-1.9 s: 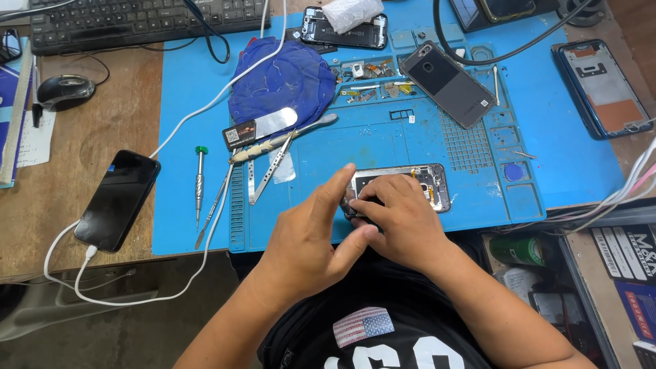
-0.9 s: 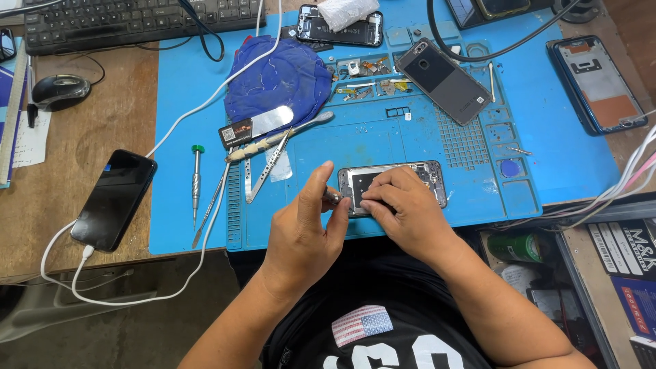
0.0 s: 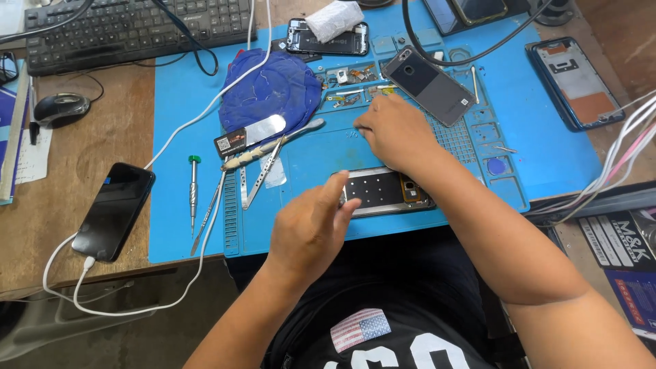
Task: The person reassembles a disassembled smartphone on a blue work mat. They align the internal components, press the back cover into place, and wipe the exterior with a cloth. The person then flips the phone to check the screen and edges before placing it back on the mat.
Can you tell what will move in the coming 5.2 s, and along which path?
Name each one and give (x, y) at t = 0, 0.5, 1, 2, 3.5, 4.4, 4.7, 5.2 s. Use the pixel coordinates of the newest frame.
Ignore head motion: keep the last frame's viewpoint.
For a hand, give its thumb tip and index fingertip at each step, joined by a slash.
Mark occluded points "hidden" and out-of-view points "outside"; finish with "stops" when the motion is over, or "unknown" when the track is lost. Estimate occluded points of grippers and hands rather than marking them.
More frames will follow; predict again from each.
smartphone with back cover removed: (385, 192) (384, 187) (386, 188) (391, 190) (385, 191) (399, 188) (411, 171) (394, 197)
black-capped silver screwdriver: hidden hidden hidden hidden (190, 168) (209, 181) stops
left hand: (353, 203)/(347, 172) (347, 209)/(360, 171) (357, 222)/(343, 172) (347, 216)/(345, 175) (202, 181)/(191, 165) (393, 216)/(387, 172) (407, 190)/(412, 172) (378, 173)/(385, 187)
right hand: (365, 128)/(363, 127) (357, 218)/(357, 206) (352, 222)/(348, 215) (361, 215)/(360, 212) (369, 128)/(371, 130) (464, 196)/(454, 179) (437, 189)/(482, 120) (422, 196)/(436, 186)

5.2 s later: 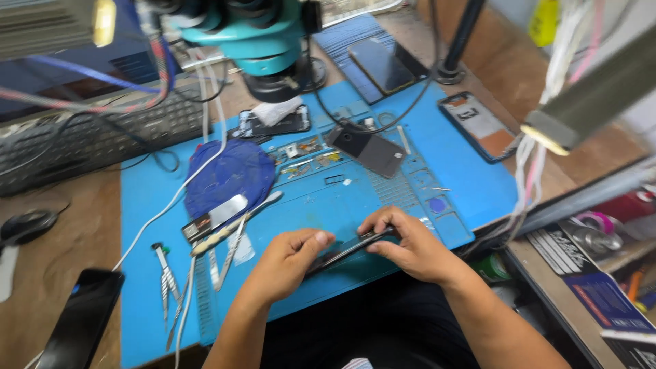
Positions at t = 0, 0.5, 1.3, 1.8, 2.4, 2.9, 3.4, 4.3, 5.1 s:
smartphone with back cover removed: (348, 251) (352, 251) (335, 252) (337, 249) (340, 241) (337, 243) (331, 246) (331, 248) (335, 246)
thin metal pry card with black label: (215, 217) (215, 217) (218, 273) (253, 249) (338, 232) (346, 246) (359, 254) (375, 277) (346, 288)
left hand: (326, 234)/(338, 244) (191, 243)/(199, 234) (211, 283)/(214, 278) (256, 259)/(260, 266) (350, 226)/(349, 227) (347, 235)/(354, 230) (358, 231)/(357, 242) (364, 244)/(369, 248) (348, 251)/(345, 254)
right hand: (371, 246)/(380, 235) (375, 249)/(381, 241) (358, 245)/(359, 236) (356, 245)/(359, 237) (354, 238)/(356, 232) (354, 236)/(356, 231) (355, 237)/(357, 232) (359, 235)/(354, 233) (358, 245)/(356, 238)

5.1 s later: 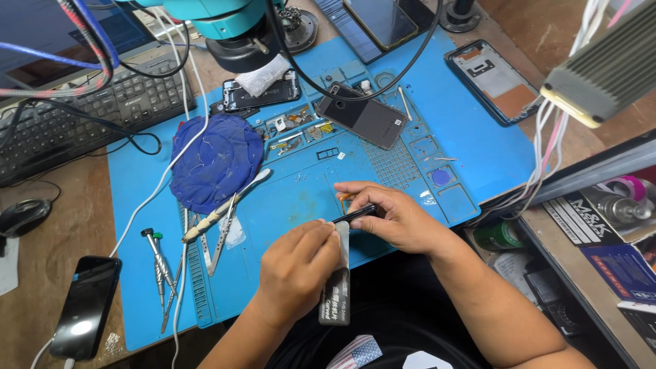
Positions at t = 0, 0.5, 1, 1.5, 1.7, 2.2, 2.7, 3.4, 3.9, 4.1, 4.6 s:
smartphone with back cover removed: (330, 224) (327, 227) (326, 229) (324, 228) (325, 228) (324, 230) (314, 239) (322, 239) (308, 229) (277, 199) (295, 180)
thin metal pry card with black label: (336, 275) (334, 279) (327, 284) (331, 280) (324, 284) (301, 289) (302, 289) (191, 210) (194, 225) stops
left hand: (337, 235)/(335, 239) (330, 238)/(330, 248) (323, 242)/(323, 251) (325, 239)/(323, 252) (314, 242)/(318, 247) (295, 251)/(290, 263) (295, 262)/(289, 269) (217, 232)/(211, 219) (289, 242)/(262, 221) (257, 206)/(241, 187) (274, 162)/(267, 147)
right hand: (353, 225)/(351, 217) (354, 225)/(352, 218) (354, 226)/(351, 219) (354, 225)/(352, 219) (355, 226)/(352, 220) (355, 229)/(350, 221) (332, 234)/(317, 224) (323, 232)/(323, 236) (305, 214)/(299, 214) (286, 180)/(263, 167) (325, 168)/(313, 138)

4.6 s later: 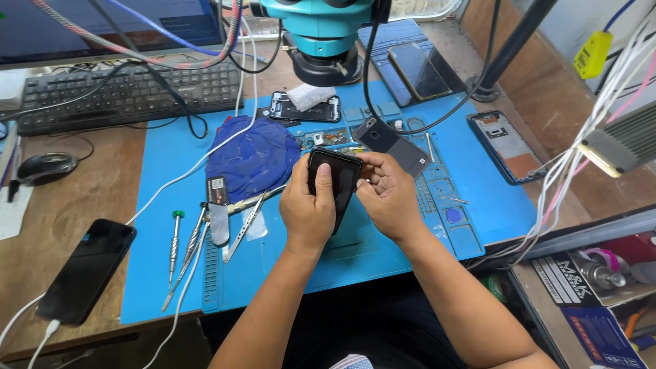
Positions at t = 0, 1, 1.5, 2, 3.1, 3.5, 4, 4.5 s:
smartphone with back cover removed: (333, 187) (338, 213) (341, 219) (342, 221) (337, 189) (337, 189) (336, 194) (342, 203)
left hand: (323, 166)/(316, 152) (365, 199)/(357, 180) (371, 207)/(366, 188) (374, 212)/(369, 195) (333, 151)/(307, 158) (347, 151)/(321, 157) (349, 159)/(325, 159) (367, 171)/(342, 163)
right hand: (361, 182)/(357, 154) (388, 225)/(373, 215) (397, 235)/(383, 229) (396, 228)/(381, 191) (376, 219)/(372, 206) (371, 229)/(362, 219) (369, 232)/(358, 228) (376, 212)/(373, 210)

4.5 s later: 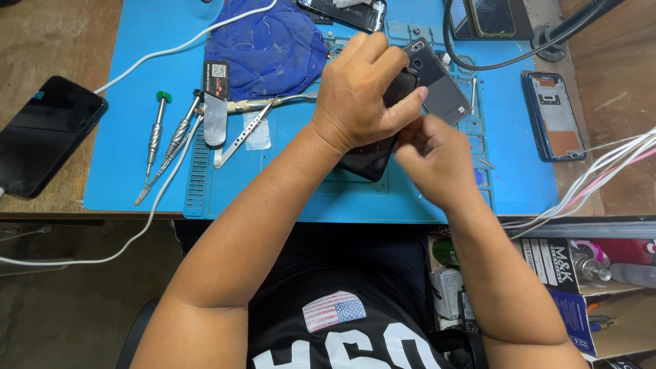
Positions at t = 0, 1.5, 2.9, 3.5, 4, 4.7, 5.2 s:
smartphone with back cover removed: (377, 125) (393, 124) (391, 127) (395, 126) (384, 138) (370, 117) (371, 119)
left hand: (422, 92)/(395, 74) (330, 152)/(346, 153) (389, 181)/(362, 105) (379, 163)/(388, 93) (346, 147)/(389, 113) (352, 123)/(311, 47) (392, 84)/(380, 51)
right hand: (407, 148)/(404, 144) (429, 122)/(442, 88) (425, 129)/(434, 96) (444, 133)/(442, 114) (436, 169)/(441, 115) (425, 151)/(424, 125) (398, 170)/(388, 153)

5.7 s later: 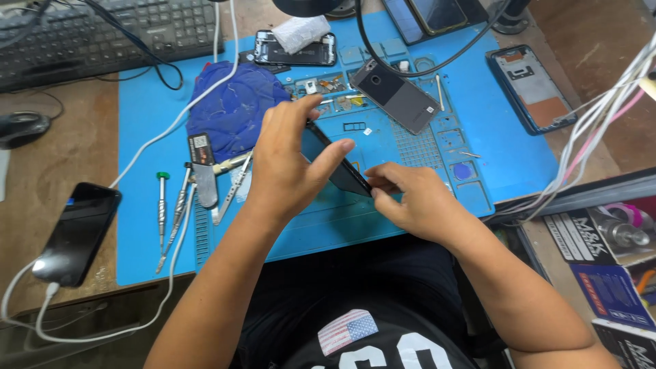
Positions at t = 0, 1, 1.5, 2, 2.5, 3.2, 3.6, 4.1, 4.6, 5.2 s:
smartphone with back cover removed: (336, 159) (371, 148) (359, 151) (351, 149) (358, 145) (363, 143) (364, 144) (365, 156) (363, 202) (351, 188)
black-capped silver screwdriver: (180, 202) (180, 202) (180, 202) (180, 202) (180, 202) (180, 202) (180, 202) (180, 202) (182, 185) (189, 166)
left hand: (349, 141)/(319, 105) (341, 222)/(343, 187) (336, 213)/(340, 181) (330, 211)/(334, 181) (340, 204)/(342, 176) (347, 194)/(350, 174) (349, 192)/(356, 175) (279, 211)/(286, 186) (172, 193)/(170, 178) (204, 167)/(158, 136)
right hand: (378, 192)/(368, 177) (385, 151)/(375, 122) (356, 164)/(375, 123) (329, 195)/(362, 126) (345, 191)/(369, 126) (357, 189)/(363, 133) (362, 189)/(365, 136) (392, 183)/(358, 133) (354, 186)/(339, 178) (349, 216)/(336, 171)

